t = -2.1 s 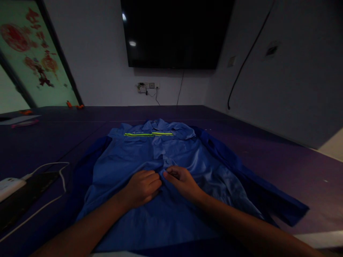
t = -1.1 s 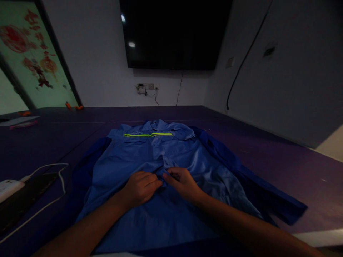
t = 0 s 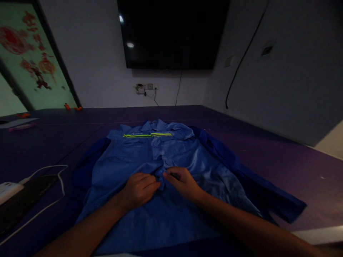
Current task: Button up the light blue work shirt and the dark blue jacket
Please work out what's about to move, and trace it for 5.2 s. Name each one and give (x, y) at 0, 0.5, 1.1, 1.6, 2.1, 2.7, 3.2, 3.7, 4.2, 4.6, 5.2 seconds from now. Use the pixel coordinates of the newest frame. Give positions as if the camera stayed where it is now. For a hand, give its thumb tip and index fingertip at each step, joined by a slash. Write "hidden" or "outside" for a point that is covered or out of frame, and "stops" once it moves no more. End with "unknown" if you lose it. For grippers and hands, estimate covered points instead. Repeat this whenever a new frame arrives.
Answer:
left hand: (157, 187)/(160, 186) (158, 185)/(155, 188) (158, 184)/(156, 187) (163, 187)/(158, 183) (162, 185)/(159, 176) (159, 183)/(158, 181) stops
right hand: (164, 174)/(173, 184) (167, 170)/(177, 183) (160, 191)/(156, 179) (163, 185)/(157, 180) (164, 182)/(158, 178) (165, 183)/(161, 182) (164, 183)/(164, 178) (162, 184)/(165, 178) (161, 184)/(164, 179) (161, 184)/(165, 182) (164, 182)/(165, 182)

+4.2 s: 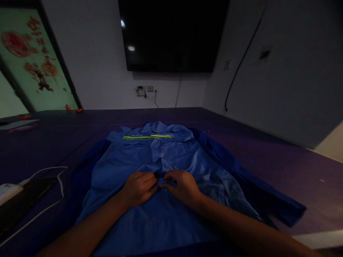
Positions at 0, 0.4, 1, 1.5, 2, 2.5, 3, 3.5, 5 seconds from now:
left hand: (157, 185)/(156, 185) (157, 185)/(156, 185) (159, 184)/(157, 184) (160, 187)/(153, 190) (159, 185)/(155, 187) (159, 187)/(157, 187) (159, 189)/(158, 188) (159, 192)/(160, 189) (147, 164)/(145, 160)
right hand: (161, 186)/(163, 181) (160, 186)/(164, 184) (163, 185)/(165, 185) (165, 185)/(166, 188) (165, 185)/(164, 184) (165, 187)/(162, 184) (167, 191)/(159, 182) (167, 192)/(160, 188) (192, 151)/(189, 151)

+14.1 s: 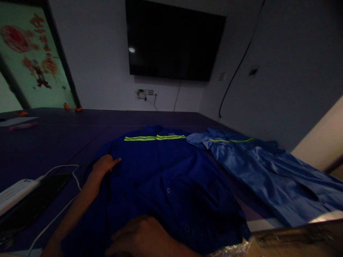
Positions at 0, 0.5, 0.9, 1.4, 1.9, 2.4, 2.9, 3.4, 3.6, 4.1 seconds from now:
left hand: (121, 160)/(114, 169) (119, 158)/(111, 159) (120, 156)/(114, 162) (151, 143)/(148, 144) (156, 143)/(157, 143) (155, 141)/(155, 140) (155, 140)/(157, 139) stops
right hand: outside (212, 217)/(195, 200) (216, 229)/(201, 226) (161, 146)/(157, 146) (158, 141)/(158, 143) (159, 141)/(157, 141) stops

